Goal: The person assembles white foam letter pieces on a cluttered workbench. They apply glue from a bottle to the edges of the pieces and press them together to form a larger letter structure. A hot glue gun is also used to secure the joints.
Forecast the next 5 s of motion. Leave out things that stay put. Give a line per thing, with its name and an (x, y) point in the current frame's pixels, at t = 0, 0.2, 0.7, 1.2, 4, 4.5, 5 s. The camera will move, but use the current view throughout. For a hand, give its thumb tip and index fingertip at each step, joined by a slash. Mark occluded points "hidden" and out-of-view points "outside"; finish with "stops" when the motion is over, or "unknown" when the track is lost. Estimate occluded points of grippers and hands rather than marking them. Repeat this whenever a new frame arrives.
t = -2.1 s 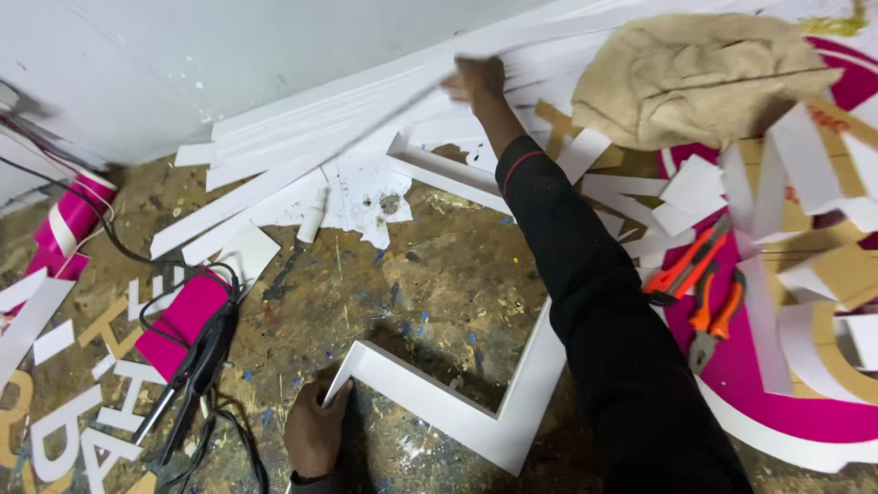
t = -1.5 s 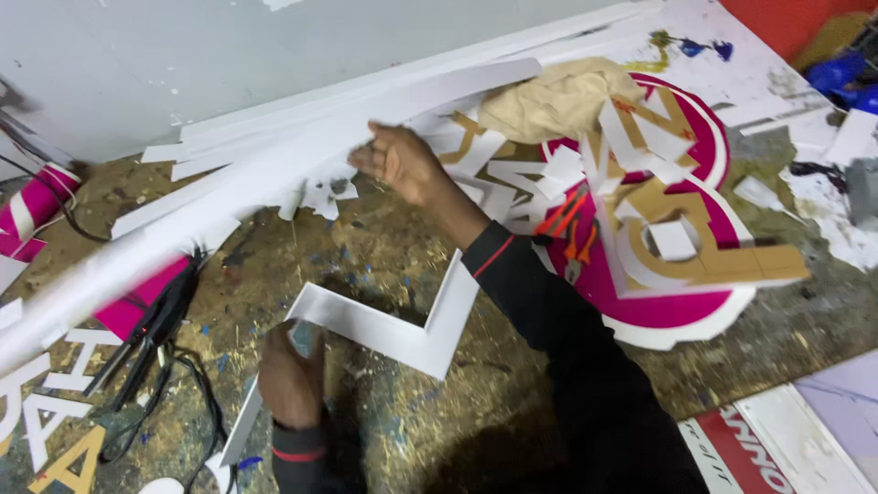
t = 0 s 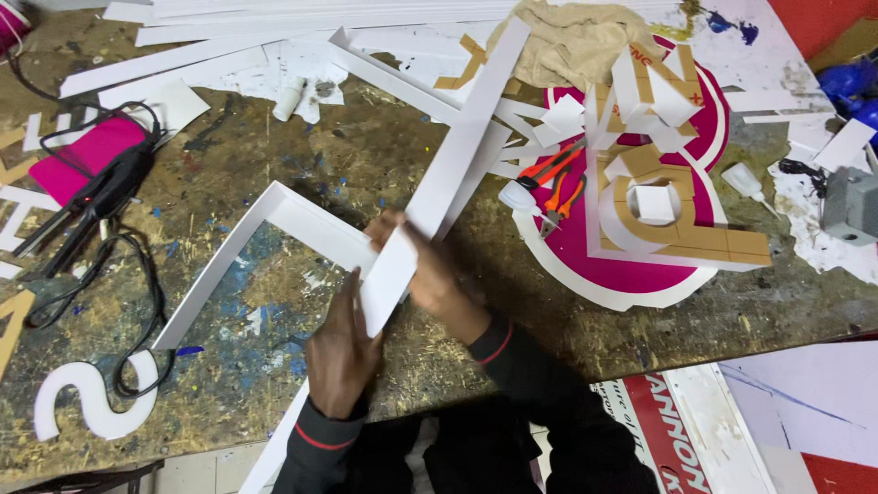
long white flexible strip: (391, 277) (387, 299) (384, 297) (412, 277) (346, 301) (365, 315) (331, 305)
large white zigzag letter piece: (460, 199) (460, 199) (460, 199) (460, 199) (401, 233) (405, 272) (303, 284)
left hand: (384, 328)/(351, 272) (347, 377)/(331, 327) (359, 382)/(325, 334) (386, 345)/(375, 303) (361, 368)/(345, 337) (376, 366)/(365, 336) (351, 364)/(326, 338)
right hand: (401, 223)/(387, 217) (475, 137)/(458, 133) (496, 134)/(485, 138) (450, 174)/(448, 178) (362, 217)/(359, 231) (402, 253)/(414, 234) (366, 276)/(354, 250)

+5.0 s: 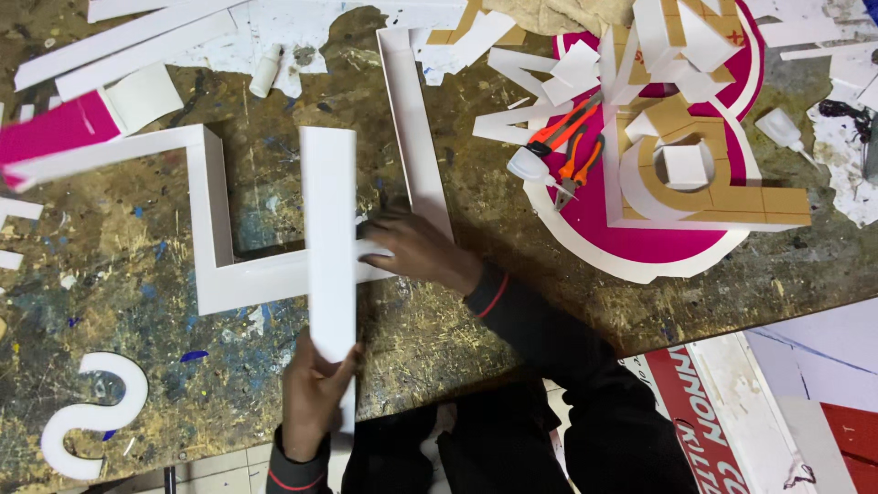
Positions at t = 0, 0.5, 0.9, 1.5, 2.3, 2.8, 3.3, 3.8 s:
long white flexible strip: (332, 295) (299, 298) (330, 308) (341, 305) (219, 322) (240, 281) (226, 285) (193, 286)
large white zigzag letter piece: (299, 279) (264, 326) (254, 336) (259, 338) (371, 318) (380, 321) (375, 315) (356, 322)
left hand: (360, 355)/(331, 329) (335, 351)/(301, 341) (349, 357)/(321, 339) (359, 351)/(332, 332) (232, 348)/(209, 333) (241, 320)/(223, 301) (250, 308)/(224, 301) (209, 302)/(214, 296)
right hand: (367, 261)/(351, 234) (353, 339)/(346, 321) (378, 310)/(379, 295) (390, 306)/(388, 284) (462, 275)/(458, 252) (275, 169)/(283, 154) (235, 167)/(215, 155) (239, 234)/(211, 218)

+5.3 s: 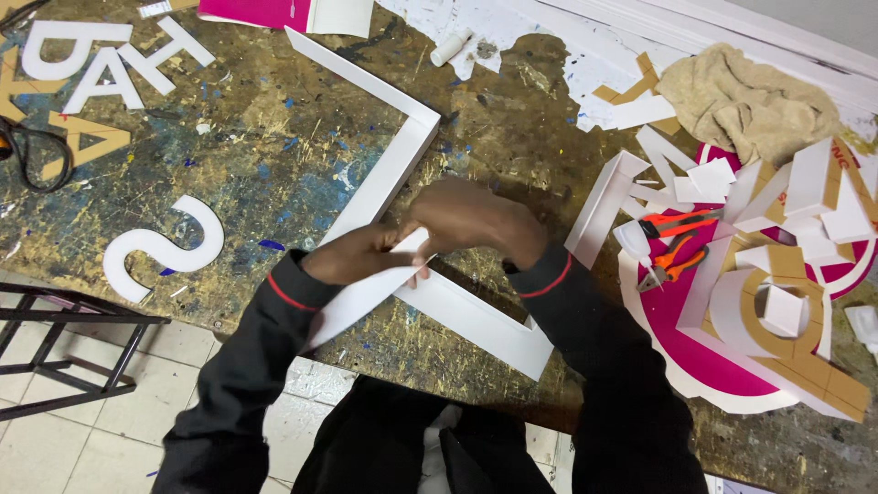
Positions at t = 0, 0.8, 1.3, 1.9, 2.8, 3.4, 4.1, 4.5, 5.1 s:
long white flexible strip: (364, 295) (299, 278) (321, 269) (323, 246) (322, 242) (321, 243) (323, 234) (321, 225) (322, 226)
large white zigzag letter piece: (466, 318) (452, 319) (455, 321) (433, 320) (430, 303) (434, 313) (425, 303) (430, 306) (428, 310)
left hand: (412, 259)/(418, 254) (369, 175)/(369, 162) (383, 172)/(375, 165) (383, 161)/(375, 155) (384, 177)/(377, 171) (382, 178)/(377, 172) (387, 149)/(385, 151) stops
right hand: (411, 263)/(405, 242) (416, 149)/(441, 131) (423, 140)/(431, 134) (427, 140)/(437, 139) (434, 135)/(448, 142) (444, 135)/(457, 141) (431, 131)/(445, 135) stops

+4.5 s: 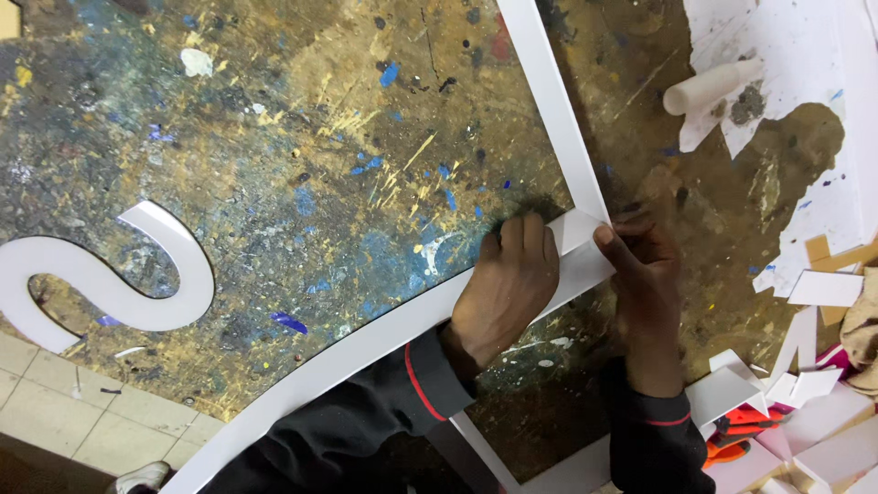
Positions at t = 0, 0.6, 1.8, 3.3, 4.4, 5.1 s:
long white flexible strip: (384, 335) (385, 333) (375, 345) (378, 325) (368, 344) (372, 343)
large white zigzag letter piece: (473, 453) (469, 452) (464, 433) (462, 447) stops
translucent glue bottle with thin nozzle: hidden hidden hidden (674, 281) (660, 273) (623, 273)
left hand: (527, 253)/(521, 250) (524, 246)/(521, 240) (552, 239)/(544, 235) (529, 243)/(519, 238) (536, 246)/(523, 241) (542, 250)/(523, 245)
right hand: (600, 223)/(613, 230) (600, 223)/(614, 235) (655, 249)/(638, 226) (708, 312)/(728, 307) (692, 300)/(707, 288) (627, 289)/(665, 282)

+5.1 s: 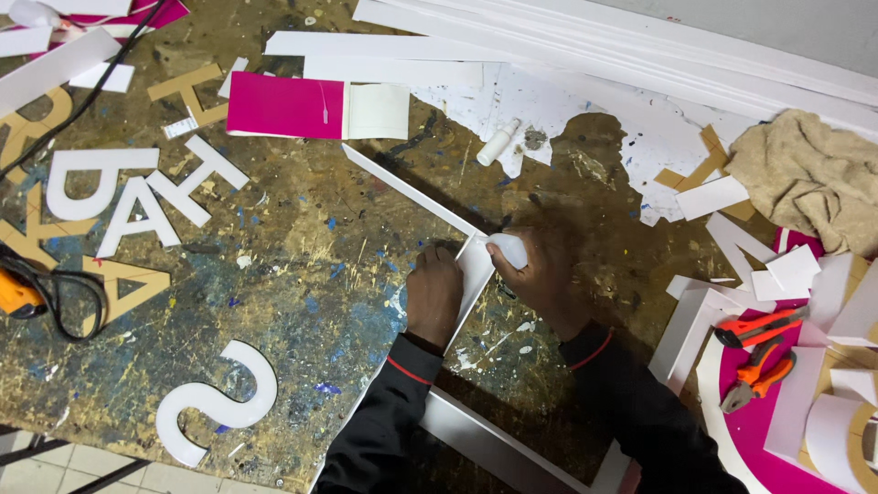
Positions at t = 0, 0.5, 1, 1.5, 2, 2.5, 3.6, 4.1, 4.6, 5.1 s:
long white flexible strip: (377, 373) (379, 363) (379, 364) (384, 362) (387, 366) (384, 368) (382, 365) (373, 367) (371, 374) (362, 385)
translucent glue bottle with thin nozzle: (508, 250) (502, 252) (500, 254) (563, 194) stops
small white spray bottle: (497, 143) (497, 143) (497, 143) (497, 143) (497, 143) (497, 143) (497, 143) (496, 131) (522, 205) (497, 223)
right hand: (485, 247)/(503, 232) (479, 249)/(499, 236) (480, 251)/(493, 238) (556, 190)/(572, 187) (492, 229)/(501, 231) (474, 232)/(489, 236) (493, 237)/(504, 235) (478, 133)/(493, 156) (516, 210)/(504, 200) (489, 206)/(503, 227)

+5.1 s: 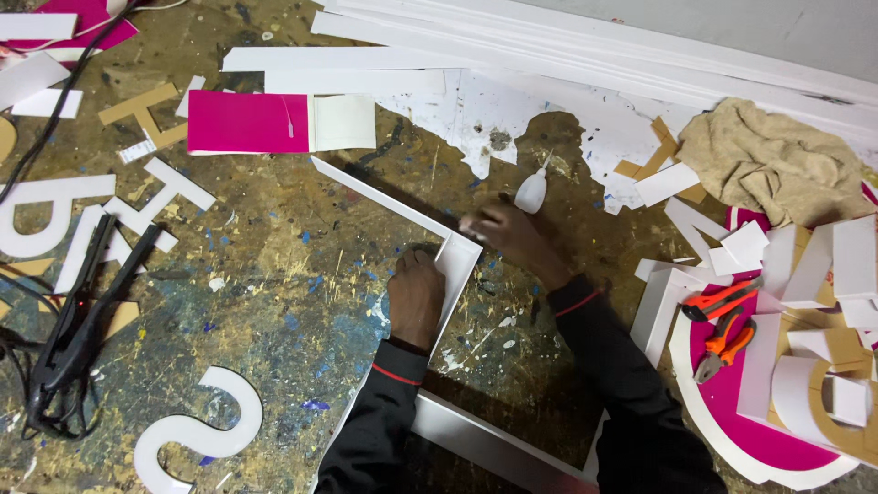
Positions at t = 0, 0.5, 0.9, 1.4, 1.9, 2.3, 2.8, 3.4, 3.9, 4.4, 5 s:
long white flexible strip: (354, 397) (360, 395) (360, 391) (357, 392) (359, 384) (360, 381) (361, 378) (364, 374) (366, 377) (354, 405) (352, 409)
small white spray bottle: (473, 224) (475, 226) (474, 229) (468, 230) (466, 224) (477, 201) (462, 199) stops
left hand: (432, 269)/(423, 268) (433, 270)/(424, 268) (431, 269)/(423, 268) (432, 271)/(423, 269) (433, 272)/(423, 269) (435, 272)/(423, 269) (435, 272)/(422, 268) (430, 267)/(422, 267) (427, 273)/(418, 282) (402, 316)/(395, 322) (402, 333)/(407, 330)
right hand: (464, 207)/(480, 227) (455, 227)/(472, 218) (450, 234)/(469, 214) (450, 234)/(464, 209) (449, 225)/(465, 202) (476, 194)/(493, 169) (450, 226)/(463, 230) (438, 240)/(469, 232) (439, 245)/(470, 232) (433, 249)/(468, 238) (432, 254)/(465, 242)

